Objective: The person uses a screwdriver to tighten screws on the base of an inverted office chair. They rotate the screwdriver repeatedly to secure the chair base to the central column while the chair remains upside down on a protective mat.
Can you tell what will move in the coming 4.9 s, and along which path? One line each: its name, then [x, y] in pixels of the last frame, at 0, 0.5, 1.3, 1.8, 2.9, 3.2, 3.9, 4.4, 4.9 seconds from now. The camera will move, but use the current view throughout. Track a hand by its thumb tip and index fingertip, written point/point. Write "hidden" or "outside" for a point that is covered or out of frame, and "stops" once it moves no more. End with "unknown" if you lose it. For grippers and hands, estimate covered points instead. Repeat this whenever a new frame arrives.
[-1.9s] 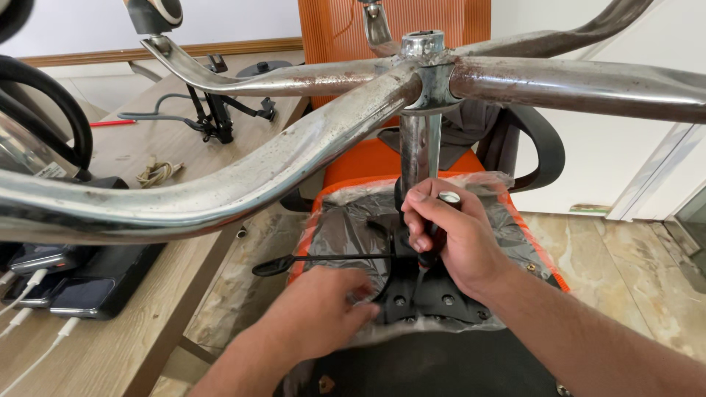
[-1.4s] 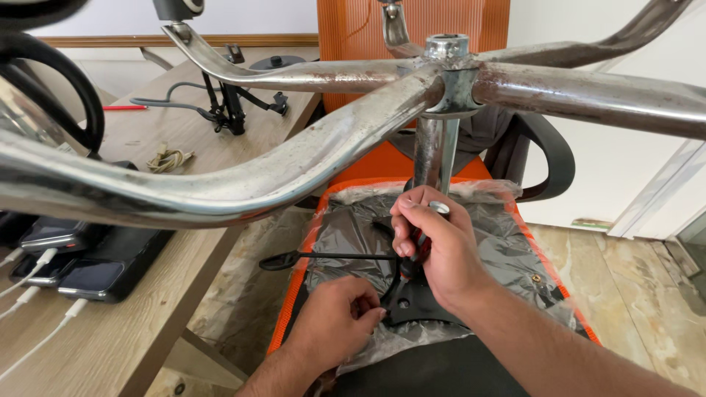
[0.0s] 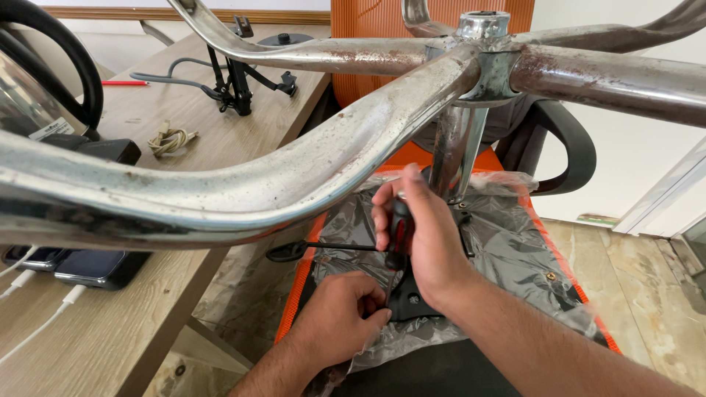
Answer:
right hand: [414, 173]/[380, 205] [408, 180]/[385, 219] [386, 196]/[387, 235] [397, 174]/[376, 216] [391, 182]/[367, 223] [392, 181]/[369, 223] [390, 186]/[377, 224] [413, 175]/[378, 212] [412, 175]/[383, 207]

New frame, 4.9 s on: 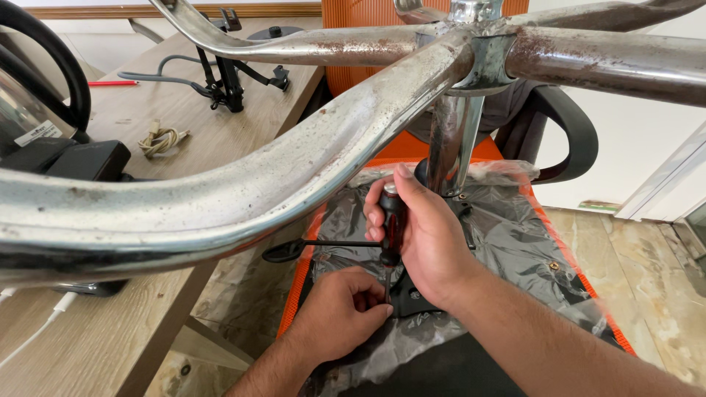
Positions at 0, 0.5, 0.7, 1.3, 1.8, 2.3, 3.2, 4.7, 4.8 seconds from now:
right hand: [407, 167]/[377, 201] [400, 181]/[382, 205] [407, 170]/[376, 210] [388, 180]/[369, 195] [400, 173]/[369, 197] [387, 179]/[372, 213] [394, 187]/[376, 221] [404, 181]/[384, 222] [403, 189]/[386, 225]

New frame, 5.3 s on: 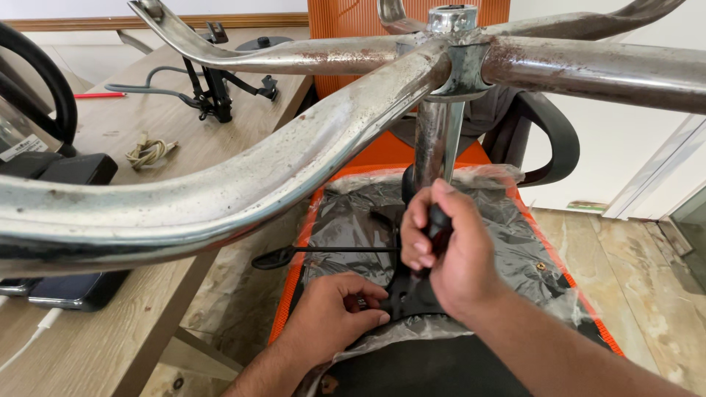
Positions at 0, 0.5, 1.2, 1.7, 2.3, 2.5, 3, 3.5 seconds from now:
red and black screwdriver: [428, 251] [501, 244] [528, 247] [556, 240] [536, 240] [535, 243] [517, 241] [518, 240]
left hand: [384, 320]/[382, 297] [383, 320]/[382, 309] [385, 323]/[371, 312] [449, 355]/[430, 346] [470, 320]/[473, 306] [481, 317]/[485, 309] stops
right hand: [444, 189]/[426, 226] [521, 165]/[486, 213] [549, 173]/[516, 216] [581, 161]/[552, 202] [566, 165]/[531, 204] [563, 167]/[528, 206] [540, 169]/[509, 203] [538, 168]/[516, 208]

